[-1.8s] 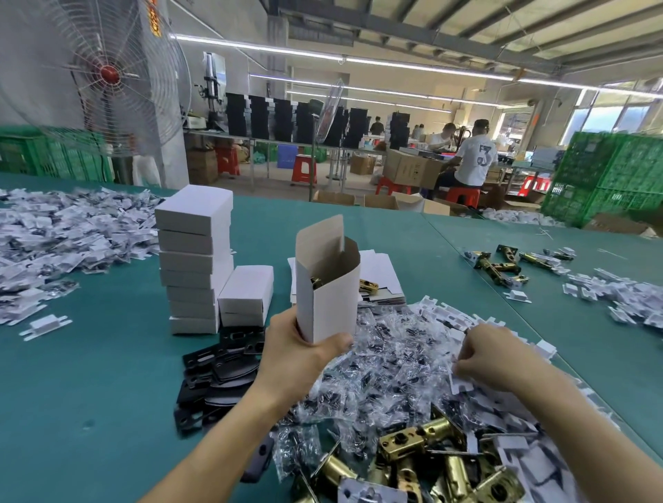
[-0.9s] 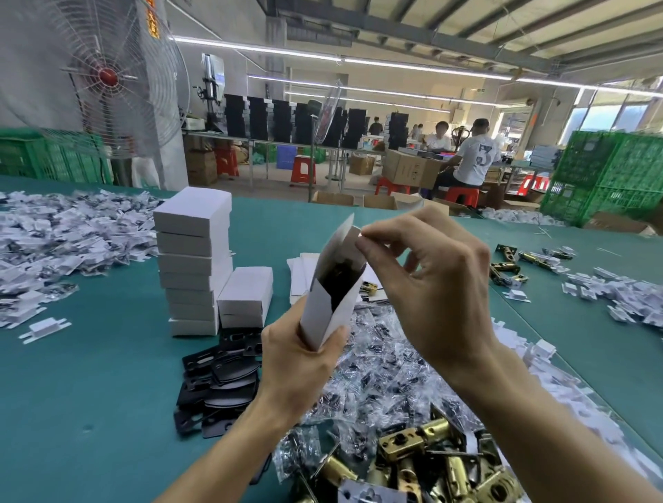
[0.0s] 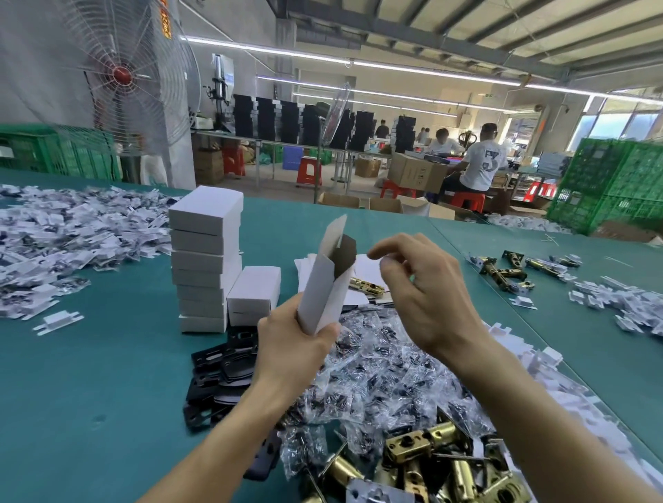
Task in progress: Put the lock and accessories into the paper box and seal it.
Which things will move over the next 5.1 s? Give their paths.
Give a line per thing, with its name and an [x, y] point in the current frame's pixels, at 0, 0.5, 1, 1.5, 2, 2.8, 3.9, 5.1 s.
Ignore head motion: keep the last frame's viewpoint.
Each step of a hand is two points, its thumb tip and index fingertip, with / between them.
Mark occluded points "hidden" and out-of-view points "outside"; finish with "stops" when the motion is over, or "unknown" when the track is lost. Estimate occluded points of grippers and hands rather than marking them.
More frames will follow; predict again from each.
white paper box: [326, 280] [273, 238] [271, 243] [262, 238] [282, 257] [302, 264] [314, 278] [304, 268]
black metal strike plate: hidden hidden hidden hidden [366, 363] [355, 263] [325, 260] hidden
left hand: [338, 322]/[331, 319] [288, 284]/[273, 279] [285, 290]/[271, 282] [284, 283]/[271, 269] [300, 302]/[286, 287] [314, 309]/[307, 300] [330, 321]/[319, 305] [321, 315]/[307, 288]
right hand: [387, 253]/[367, 257] [258, 368]/[256, 346] [235, 366]/[228, 351] [278, 360]/[276, 345] [371, 338]/[354, 334] [366, 269]/[355, 252] [343, 251]/[320, 250] [379, 314]/[375, 317]

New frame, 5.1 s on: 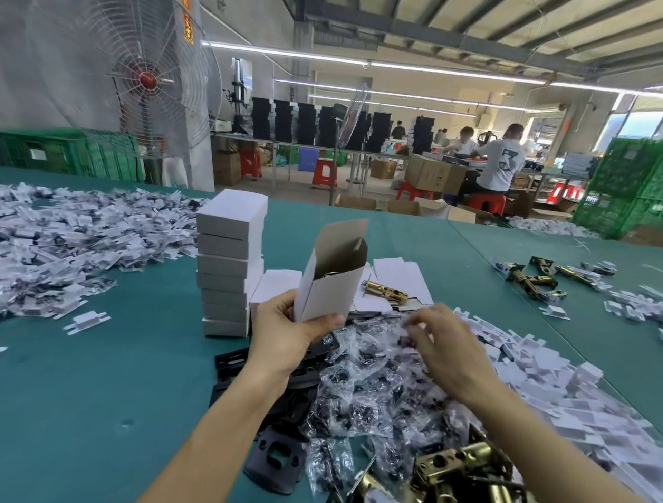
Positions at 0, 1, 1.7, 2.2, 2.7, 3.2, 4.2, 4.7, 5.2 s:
white paper box: [331, 275] [362, 293] [364, 299] [382, 350] [393, 369] [394, 373] [399, 377] [396, 376] [358, 310]
small clear bag of screws: [409, 334] [384, 274] hidden hidden hidden hidden hidden hidden hidden
left hand: [349, 325]/[334, 296] [376, 351]/[363, 315] [380, 353]/[370, 326] [396, 383]/[393, 359] [396, 368]/[394, 335] [398, 363]/[390, 323] [384, 339]/[395, 327] [386, 361]/[394, 338] [338, 288]/[334, 283]
right hand: [406, 323]/[401, 326] [389, 255]/[378, 258] [377, 289]/[367, 301] [403, 334]/[387, 309] [413, 352]/[396, 343] [420, 332]/[412, 325] [426, 350]/[416, 340] [410, 373]/[406, 347] [385, 312]/[389, 296]

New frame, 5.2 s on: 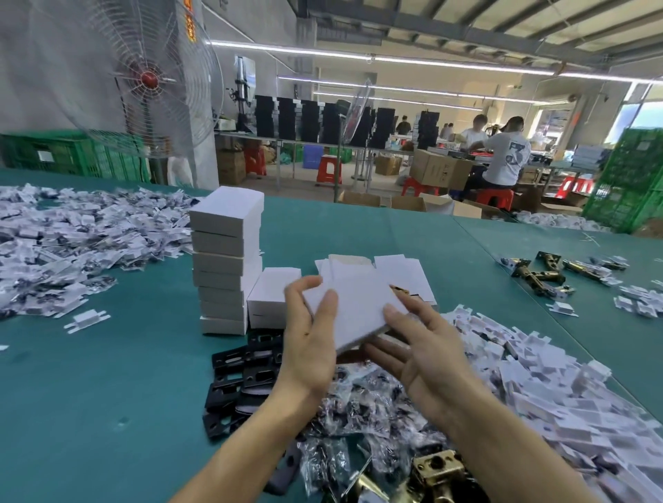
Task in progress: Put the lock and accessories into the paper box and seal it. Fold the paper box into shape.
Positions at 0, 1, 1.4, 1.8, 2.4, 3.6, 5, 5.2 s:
white paper box: [354, 307] [274, 278] stops
white paper box: hidden [351, 272] [351, 272] [351, 272] [357, 272] [367, 247] [324, 330] [318, 335]
brass door latch: [404, 292] [383, 284] [381, 285] [384, 280] [396, 275] [387, 285] hidden hidden
left hand: [332, 285]/[329, 280] [289, 287]/[253, 293] [340, 287]/[331, 295] [379, 304]/[363, 290] [335, 287]/[348, 276] [306, 269]/[311, 277] [355, 311]/[377, 289] [326, 271]/[362, 276]
right hand: [382, 310]/[386, 292] [405, 300]/[391, 293] [392, 291]/[390, 289] [404, 286]/[397, 282] [405, 281]/[404, 285] [394, 280]/[399, 263] [344, 313]/[336, 267] [339, 326]/[321, 271]

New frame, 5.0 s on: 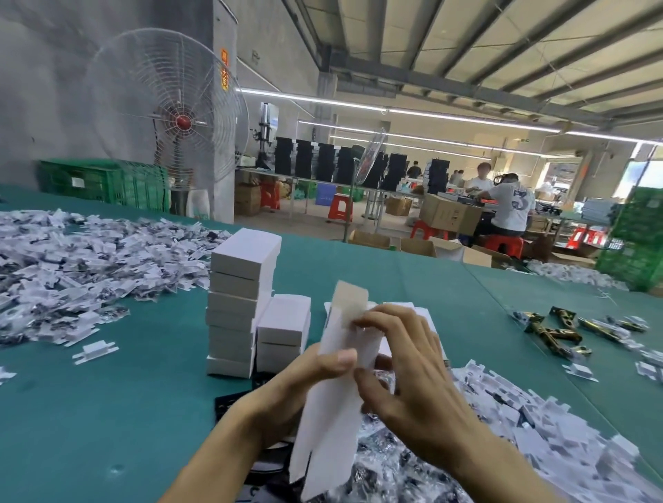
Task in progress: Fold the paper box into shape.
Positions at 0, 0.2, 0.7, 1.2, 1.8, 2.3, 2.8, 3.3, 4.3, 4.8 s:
white paper box: [337, 389] [330, 394] [322, 406] [326, 401] [363, 410] [385, 401] [380, 402] [383, 405] [378, 377] [377, 376]
left hand: [370, 374]/[391, 348] [344, 330]/[377, 333] [345, 342]/[378, 347] [331, 318]/[377, 319] [359, 317]/[404, 340] [405, 363]/[387, 311] [382, 357]/[374, 364] [398, 402]/[383, 356] [392, 425]/[375, 351] [401, 420]/[376, 337]
right hand: [356, 369]/[351, 321] [350, 383]/[335, 323] [339, 379]/[347, 355] [361, 365]/[358, 328] [397, 341]/[362, 345] [417, 336]/[384, 322] [388, 372]/[395, 352] [394, 389]/[396, 367] [394, 352]/[400, 354] [396, 369]/[397, 357]

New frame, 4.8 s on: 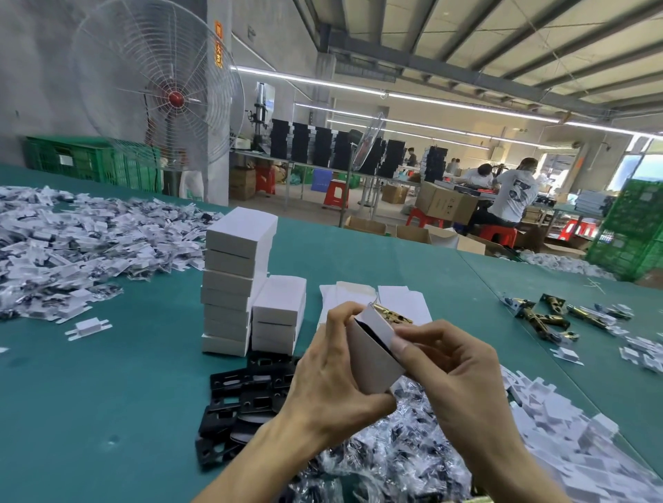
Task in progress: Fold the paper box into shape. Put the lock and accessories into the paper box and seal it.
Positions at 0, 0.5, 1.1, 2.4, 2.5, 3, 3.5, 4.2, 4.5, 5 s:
white paper box: [373, 353] [374, 355] [366, 346] [351, 321] [360, 317] [359, 301] [367, 317] [377, 332] [392, 340] [383, 334]
brass door latch: hidden hidden hidden outside outside outside outside [476, 386] [482, 326] [411, 300]
left hand: [395, 395]/[372, 314] [392, 398]/[372, 305] [393, 376]/[361, 304] [360, 301]/[399, 323] [376, 327]/[404, 332] [374, 328]/[365, 305] [383, 337]/[375, 325] [389, 379]/[376, 354] [399, 400]/[386, 370] [399, 373]/[387, 355]
right hand: [391, 346]/[393, 334] [391, 349]/[386, 348] [391, 354]/[386, 329] [362, 387]/[361, 335] [370, 387]/[362, 339] [446, 409]/[447, 415] [433, 501]/[435, 485] [473, 365]/[472, 332] [488, 302]/[519, 282] [402, 294]/[421, 282]

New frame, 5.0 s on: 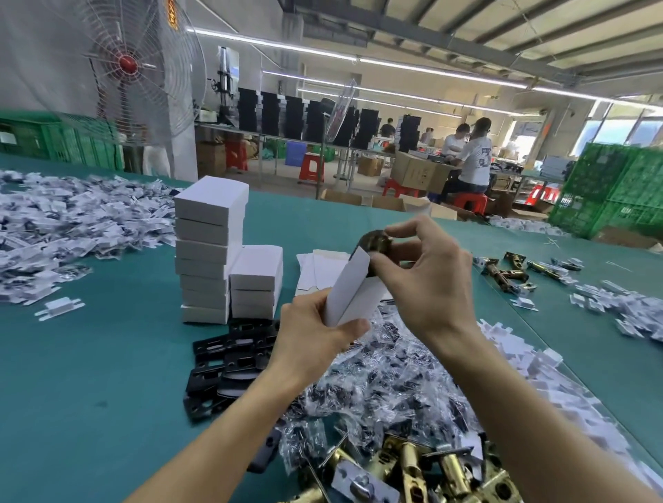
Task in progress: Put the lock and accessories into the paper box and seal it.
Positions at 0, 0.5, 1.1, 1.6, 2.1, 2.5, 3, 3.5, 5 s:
white paper box: [355, 288] [341, 272] [334, 261] [358, 286] [369, 301] [363, 293] [312, 246] [293, 231] [325, 271]
small white plastic insert: hidden hidden [467, 361] [437, 264] [394, 279] hidden hidden hidden hidden
left hand: [371, 322]/[359, 306] [362, 310]/[345, 296] [365, 311]/[355, 292] [373, 328]/[361, 310] [377, 341]/[369, 321] [367, 334]/[357, 319] [318, 288]/[300, 277] [305, 272]/[284, 269] [332, 305]/[326, 286]
right hand: [370, 247]/[387, 235] [433, 276]/[428, 273] [473, 359]/[467, 353] [434, 271]/[442, 235] [401, 288]/[392, 267] [408, 296]/[385, 270] [319, 348]/[306, 342] [276, 351]/[264, 343] [343, 374]/[327, 350]

